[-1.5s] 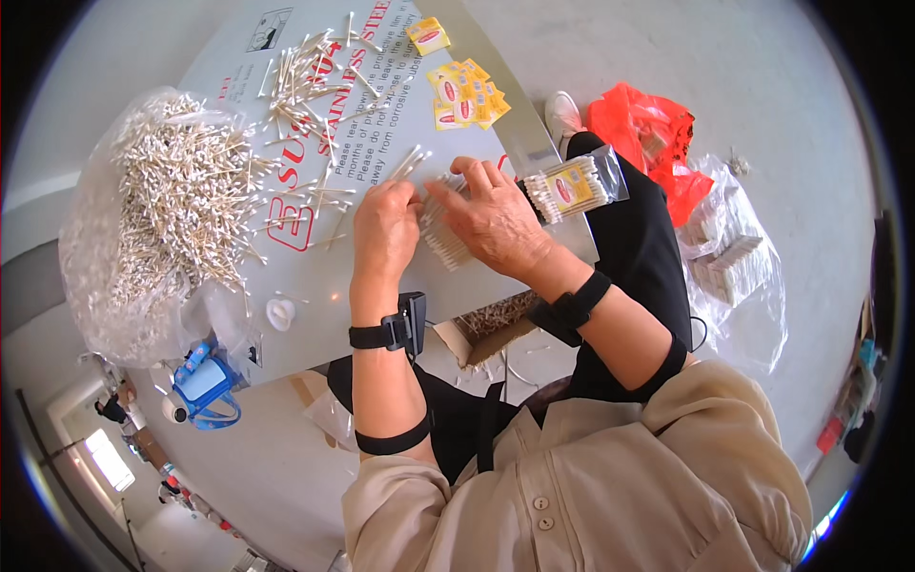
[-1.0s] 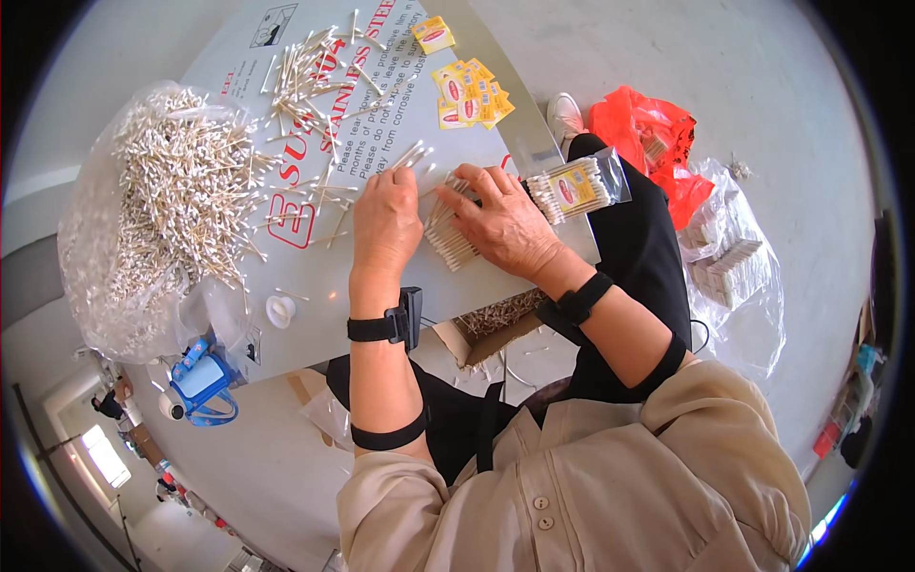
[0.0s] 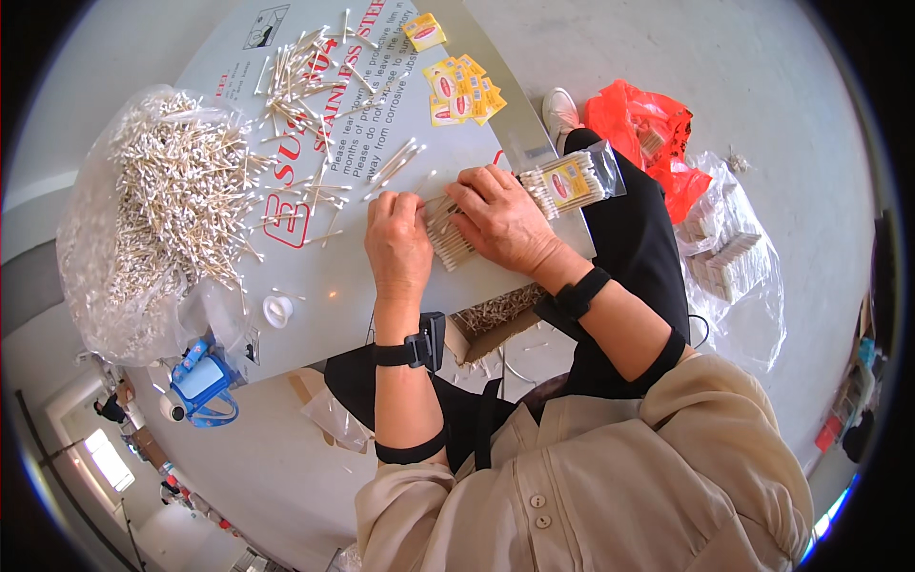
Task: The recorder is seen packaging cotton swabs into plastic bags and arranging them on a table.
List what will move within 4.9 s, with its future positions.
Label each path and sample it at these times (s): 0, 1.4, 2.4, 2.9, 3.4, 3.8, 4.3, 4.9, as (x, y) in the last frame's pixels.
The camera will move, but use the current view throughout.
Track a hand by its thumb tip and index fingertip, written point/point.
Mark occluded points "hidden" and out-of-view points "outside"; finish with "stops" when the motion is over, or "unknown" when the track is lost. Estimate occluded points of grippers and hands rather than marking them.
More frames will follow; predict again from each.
row of cotton swabs: (450, 235) (466, 233) (465, 232) (468, 225) stops
left hand: (419, 211)/(419, 207) (428, 222)/(418, 193) (398, 188)/(400, 180) (477, 232)/(431, 187) stops
right hand: (460, 221)/(451, 189) (448, 168)/(440, 156) (446, 169)/(448, 163) (472, 187)/(472, 184) (473, 191)/(474, 188) (471, 181)/(472, 179) (466, 191)/(476, 191) (470, 180)/(474, 179)

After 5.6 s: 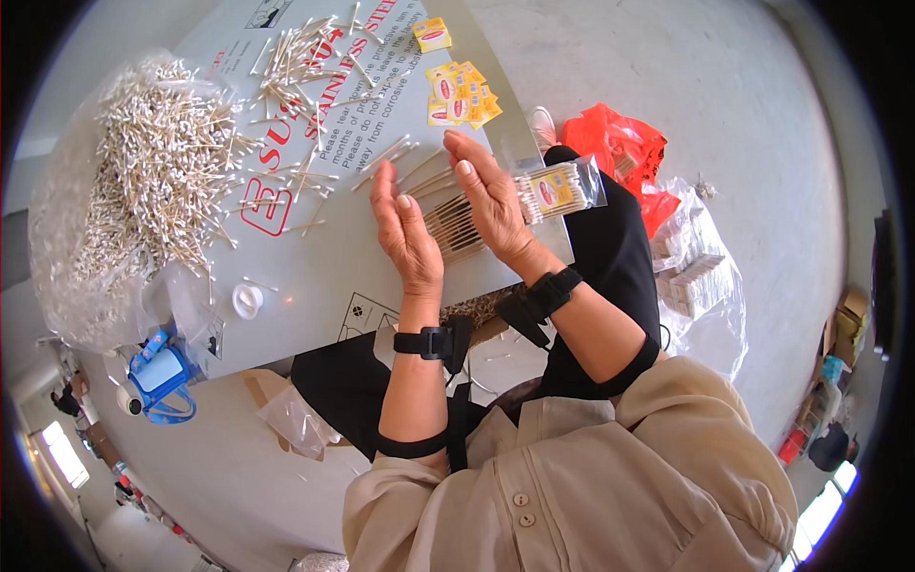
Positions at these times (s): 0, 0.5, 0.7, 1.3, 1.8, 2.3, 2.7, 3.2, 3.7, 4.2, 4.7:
row of cotton swabs: (449, 220) (453, 224) (452, 223) (445, 223) (444, 221) (447, 212) (447, 218) (445, 212) (436, 200) (427, 190) (439, 196)
left hand: (403, 195)/(387, 165) (402, 168)/(399, 147) (423, 192)/(419, 175) (379, 215)/(377, 176) (388, 228)/(369, 193) (470, 266)/(440, 214) (415, 226)/(371, 195) (409, 214)/(381, 182) (400, 192)/(385, 162) (375, 180)/(367, 153) (440, 227)/(418, 190)
right hand: (460, 163)/(449, 136) (442, 146)/(436, 124) (450, 178)/(440, 156) (474, 186)/(467, 154) (474, 185)/(464, 155) (516, 221)/(503, 193) (483, 195)/(475, 160) (478, 183)/(471, 152) (459, 168)/(449, 143) (453, 144)/(439, 131) (486, 215)/(480, 195)

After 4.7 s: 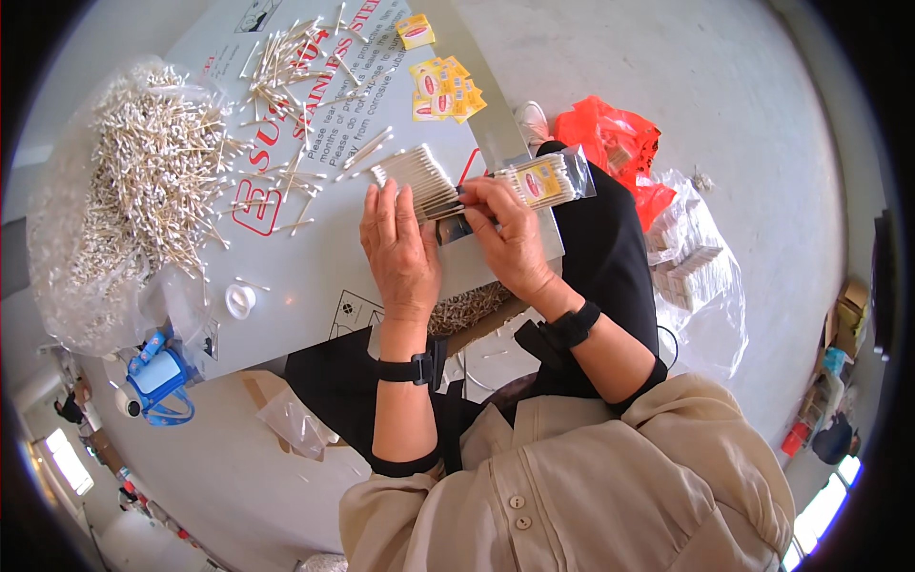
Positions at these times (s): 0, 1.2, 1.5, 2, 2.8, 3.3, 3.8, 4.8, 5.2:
row of cotton swabs: (426, 192) (451, 214) (436, 219) (436, 218) (443, 216) stops
left hand: (428, 223)/(405, 186) (464, 237)/(431, 192) (367, 215)/(358, 180) (391, 234)/(363, 200) (472, 255)/(425, 204) stops
right hand: (473, 209)/(467, 189) (484, 204)/(479, 180) (466, 185)/(455, 160) (484, 195)/(474, 172) (481, 226)/(480, 224) (478, 226)/(474, 217) (477, 219)/(468, 204) (469, 212)/(463, 197) (463, 191)/(462, 186)

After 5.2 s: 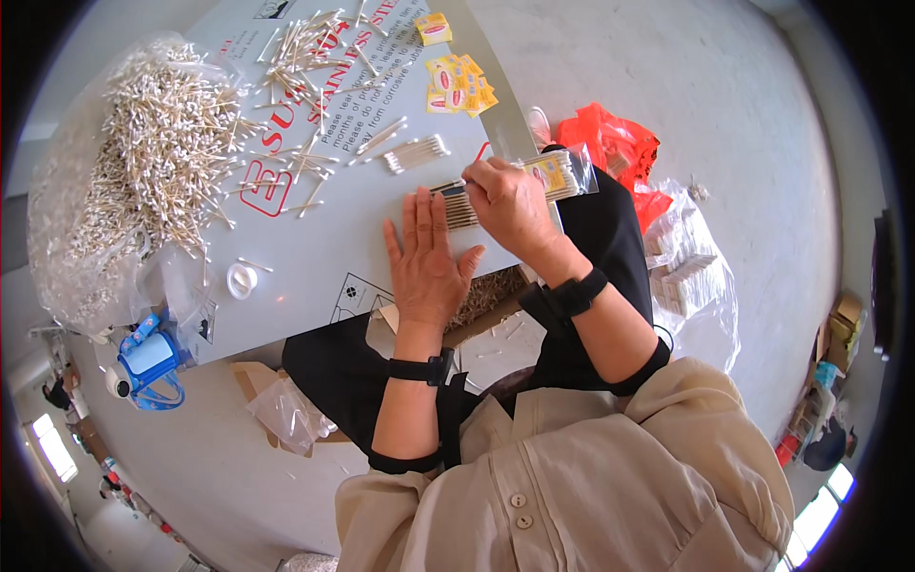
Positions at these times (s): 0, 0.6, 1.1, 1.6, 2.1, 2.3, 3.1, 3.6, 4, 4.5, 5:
row of cotton swabs: (453, 206) (457, 208) (456, 207) (455, 207) (449, 208) (449, 206) (471, 204) (472, 205) (477, 201) stops
left hand: (477, 247)/(434, 196) (477, 246)/(436, 195) (476, 248)/(435, 195) (479, 246)/(436, 195) (428, 202)/(413, 168) (409, 190)/(406, 161) (467, 217)/(441, 175) unknown
right hand: (471, 182)/(471, 178) (454, 157)/(458, 159) (452, 168)/(457, 167) (438, 150)/(445, 146) (482, 180)/(472, 156) (477, 175)/(466, 150) (495, 204)/(483, 162) (492, 223)/(472, 186) (502, 223)/(486, 184) (506, 249)/(493, 210) (500, 223)/(479, 185)

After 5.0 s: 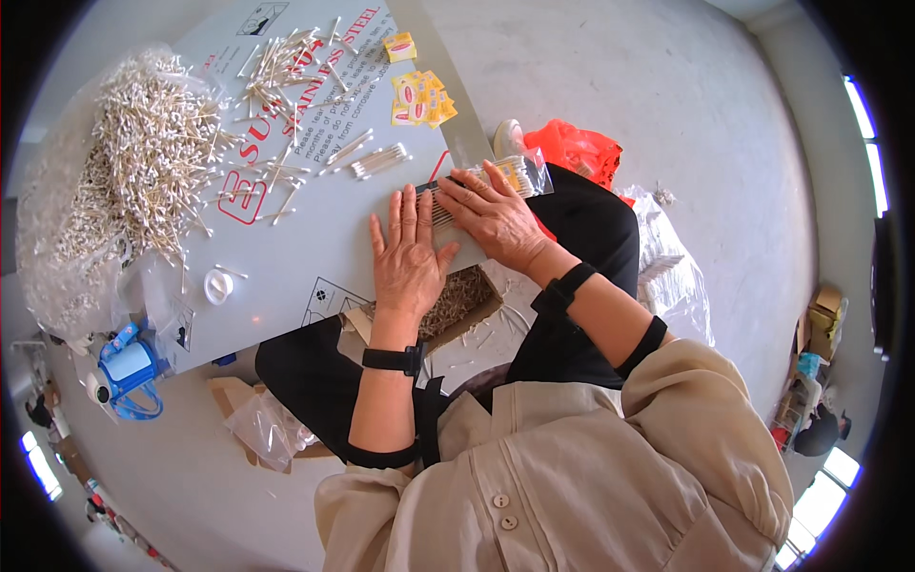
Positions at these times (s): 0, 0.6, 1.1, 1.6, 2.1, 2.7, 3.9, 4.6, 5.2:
row of cotton swabs: (436, 206) (448, 201) (459, 198) (463, 198) (467, 198) (461, 193) (482, 189) (492, 188) (493, 185)
right hand: (460, 230)/(439, 194) (490, 209)/(492, 158) stops

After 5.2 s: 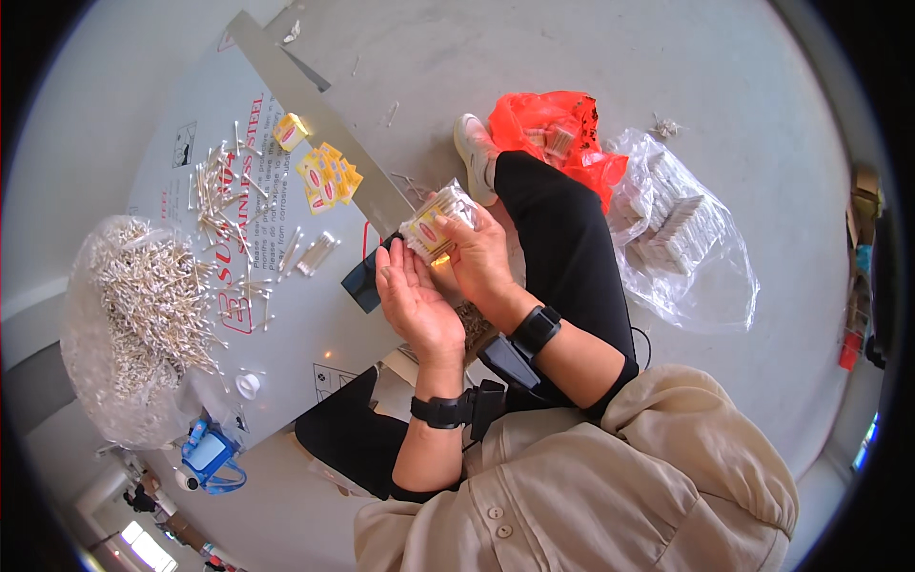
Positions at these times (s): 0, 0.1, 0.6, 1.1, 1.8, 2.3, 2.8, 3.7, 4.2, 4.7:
clear plastic swab bag with yellow label: (437, 222) (438, 222) (438, 218) (440, 220) (436, 221) (445, 214) (471, 194) (426, 297) (424, 298) (422, 290)
row of cotton swabs: (436, 223) (436, 224) (438, 218) (440, 220) (436, 221) (445, 214) (471, 194) (426, 297) (424, 298) (422, 290)
left hand: (378, 268)/(381, 245) (376, 266)/(382, 243) (346, 257)/(369, 238) (355, 263)/(373, 242) (345, 257)/(378, 234) (360, 246)/(387, 227) (408, 236)/(412, 218) (421, 311)/(409, 298) (433, 310)/(419, 302) (434, 299)/(411, 296)
right hand: (438, 217)/(440, 194) (435, 219)/(438, 197) (430, 219)/(439, 191) (429, 218)/(434, 194) (420, 227)/(426, 201) (430, 218)/(435, 191) (489, 171)/(494, 158) (405, 266)/(410, 265) (410, 265)/(414, 267) (416, 280)/(421, 271)

